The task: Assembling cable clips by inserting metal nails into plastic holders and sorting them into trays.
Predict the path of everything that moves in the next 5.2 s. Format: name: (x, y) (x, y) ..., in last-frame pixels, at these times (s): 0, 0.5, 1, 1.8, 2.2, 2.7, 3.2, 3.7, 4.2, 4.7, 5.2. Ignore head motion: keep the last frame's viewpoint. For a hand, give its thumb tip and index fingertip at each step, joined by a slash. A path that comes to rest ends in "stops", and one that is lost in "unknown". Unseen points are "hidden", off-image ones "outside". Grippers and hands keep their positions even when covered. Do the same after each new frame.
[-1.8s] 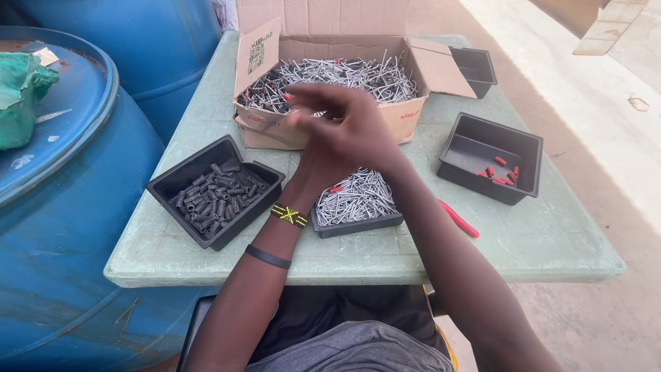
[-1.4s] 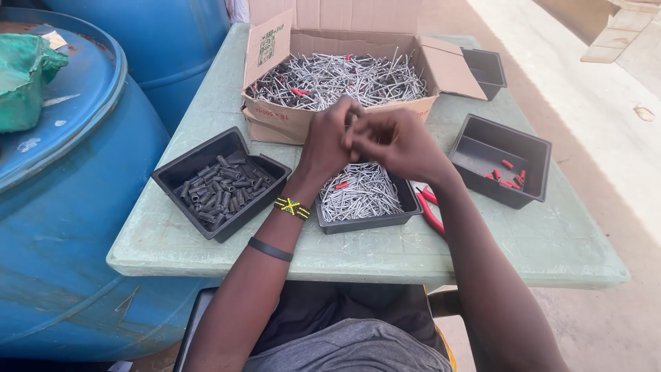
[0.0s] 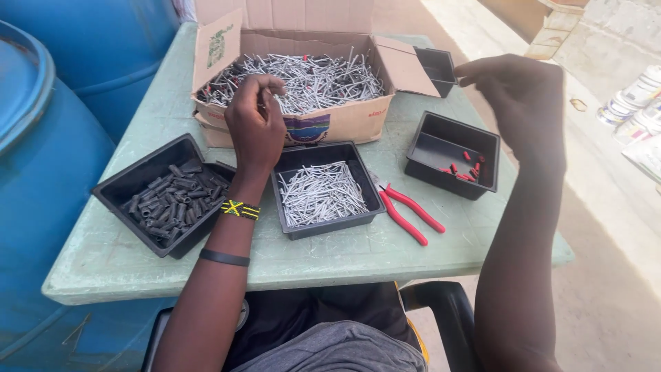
metal nail: hidden hidden hidden hidden hidden hidden hidden hidden hidden (328, 48) (310, 92)
left hand: (263, 94)/(278, 86) (272, 109)/(280, 108) (270, 108)/(279, 110) (283, 109)/(279, 92) (280, 105)/(287, 113) (281, 106)/(285, 116) (281, 111)/(288, 116) (287, 109)/(291, 122) (288, 105)/(291, 120) (283, 104)/(291, 108) (314, 101)/(313, 77)
right hand: (481, 84)/(456, 76) (342, 75)/(326, 74) (336, 77)/(330, 74) (211, 88)/(204, 75) (319, 72)/(313, 72) (305, 81)/(302, 78) (313, 88)/(308, 82) (309, 85)/(306, 82) (318, 61)/(315, 63) (328, 58)/(321, 46) (318, 89)/(305, 90)

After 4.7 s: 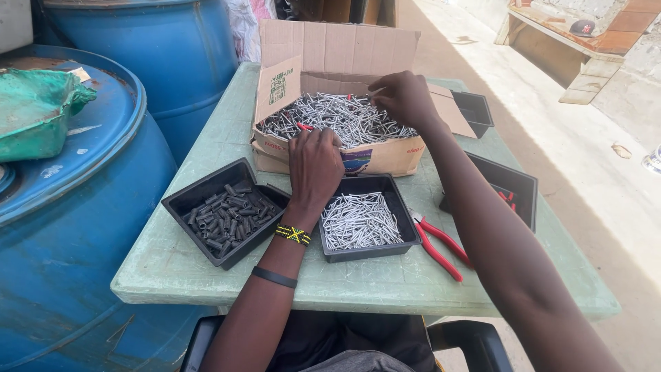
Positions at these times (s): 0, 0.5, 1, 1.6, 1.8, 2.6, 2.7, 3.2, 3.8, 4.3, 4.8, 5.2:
metal nail: (374, 93) (358, 132) (361, 136) (356, 138) (359, 136) (359, 139) (358, 139) (357, 141) (361, 133) (359, 145) (358, 141) (358, 139)
left hand: (332, 140)/(338, 143) (361, 140)/(363, 119) (361, 141)/(365, 126) (352, 142)/(355, 136) (356, 142)/(358, 134) (359, 145)/(359, 135) (357, 145)/(358, 136) (353, 150)/(355, 140) (364, 140)/(369, 125) (364, 147)/(365, 139) (360, 145)/(363, 139) (359, 143)/(363, 138)
right hand: (373, 102)/(367, 91) (365, 129)/(353, 129) (365, 133)/(360, 130) (356, 139)/(352, 131) (361, 138)/(357, 130) (361, 139)/(357, 133) (361, 139)/(356, 133) (358, 143)/(352, 134) (364, 140)/(356, 139) stops

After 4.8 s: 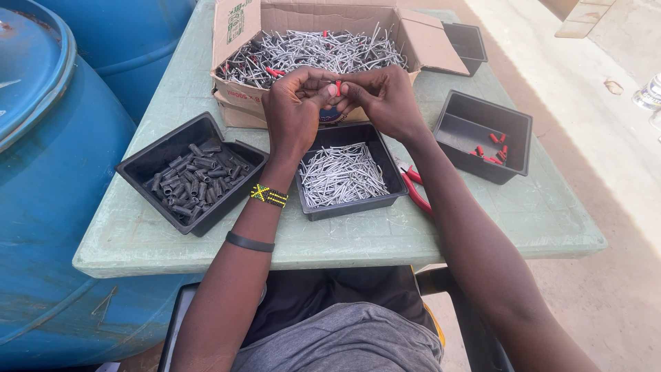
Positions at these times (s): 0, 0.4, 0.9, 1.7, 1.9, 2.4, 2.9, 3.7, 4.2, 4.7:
red plastic sleeve: (338, 88) (338, 83) (335, 86) (333, 78) (340, 77) (353, 72) (436, 29) hidden hidden hidden
metal nail: (333, 83) (333, 80) (330, 80) (337, 75) (339, 74) (345, 71) hidden hidden hidden hidden
left hand: (335, 87)/(338, 79) (334, 85)/(338, 79) (333, 84)/(335, 80) (331, 76)/(329, 80) (333, 77)/(336, 79) (346, 75)/(348, 67) (322, 84)/(340, 68) (353, 92)/(340, 92) (325, 86)/(334, 96) (264, 66)/(280, 61)
right hand: (337, 87)/(327, 81) (336, 84)/(327, 83) (333, 87)/(325, 85) (331, 84)/(331, 71) (334, 83)/(344, 73) (352, 80)/(354, 66) (420, 38)/(433, 31) (359, 114)/(340, 78) (325, 20)/(319, 22) (363, 13)/(347, 11)

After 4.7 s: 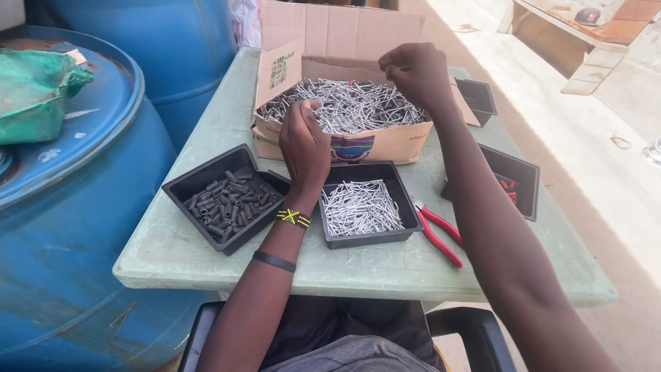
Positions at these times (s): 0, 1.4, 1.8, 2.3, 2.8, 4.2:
left hand: (307, 110)/(319, 107) (349, 109)/(356, 105) (347, 121)/(351, 106) (346, 124)/(349, 112) (348, 123)/(351, 112) (361, 114)/(356, 110)
right hand: (391, 71)/(377, 69) (352, 129)/(359, 105) (356, 125)/(355, 105) (355, 130)/(354, 109) (352, 133)/(354, 111) (357, 127)/(358, 106)

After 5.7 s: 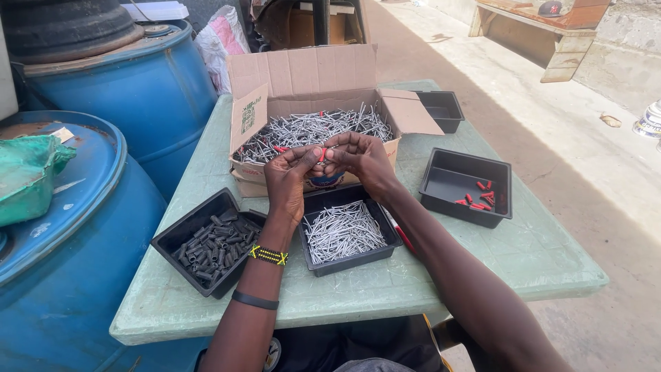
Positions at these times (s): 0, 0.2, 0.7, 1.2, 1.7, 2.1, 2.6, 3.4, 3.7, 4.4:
red plastic sleeve: (322, 155) (324, 154) (319, 154) (360, 117) (472, 162) (440, 193) stops
black plastic sleeve: hidden hidden hidden hidden hidden (331, 163) (331, 111) hidden hidden hidden
left hand: (320, 150)/(318, 147) (319, 149)/(319, 146) (320, 148)/(317, 149) (319, 150)/(319, 143) (316, 158)/(327, 157) (328, 157)/(326, 150) (298, 157)/(307, 150) (226, 163)/(237, 159) stops
right hand: (326, 155)/(324, 145) (328, 153)/(325, 143) (320, 164)/(320, 147) (363, 122)/(362, 107) (487, 146)/(476, 137) (338, 174)/(324, 146) (314, 128)/(327, 110) (274, 148)/(270, 149) (281, 146)/(283, 141) (280, 148)/(287, 135)

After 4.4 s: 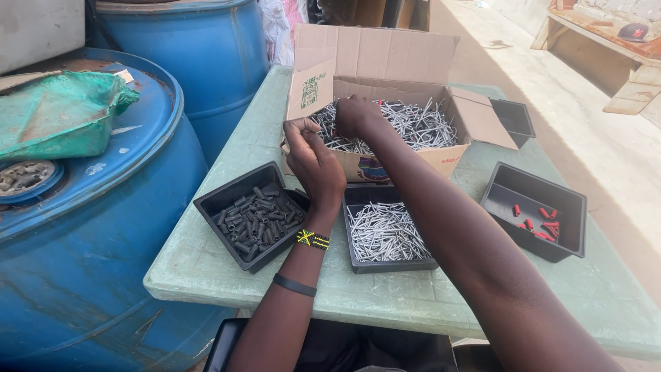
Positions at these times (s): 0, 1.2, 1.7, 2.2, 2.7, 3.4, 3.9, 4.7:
black plastic sleeve: hidden hidden (371, 108) (386, 133) (385, 140) (401, 148) (317, 159) hidden
left hand: (300, 134)/(312, 128) (319, 129)/(330, 132) (354, 125)/(355, 103) (381, 137)/(384, 119) (380, 140)/(381, 125) (402, 148)/(396, 136) (371, 161)/(369, 158) (346, 147)/(349, 141)
right hand: (335, 128)/(344, 116) (335, 133)/(336, 132) (370, 104)/(365, 106) (392, 135)/(382, 126) (392, 140)/(382, 127) (430, 163)/(425, 135) (339, 136)/(334, 136) (399, 136)/(391, 120)

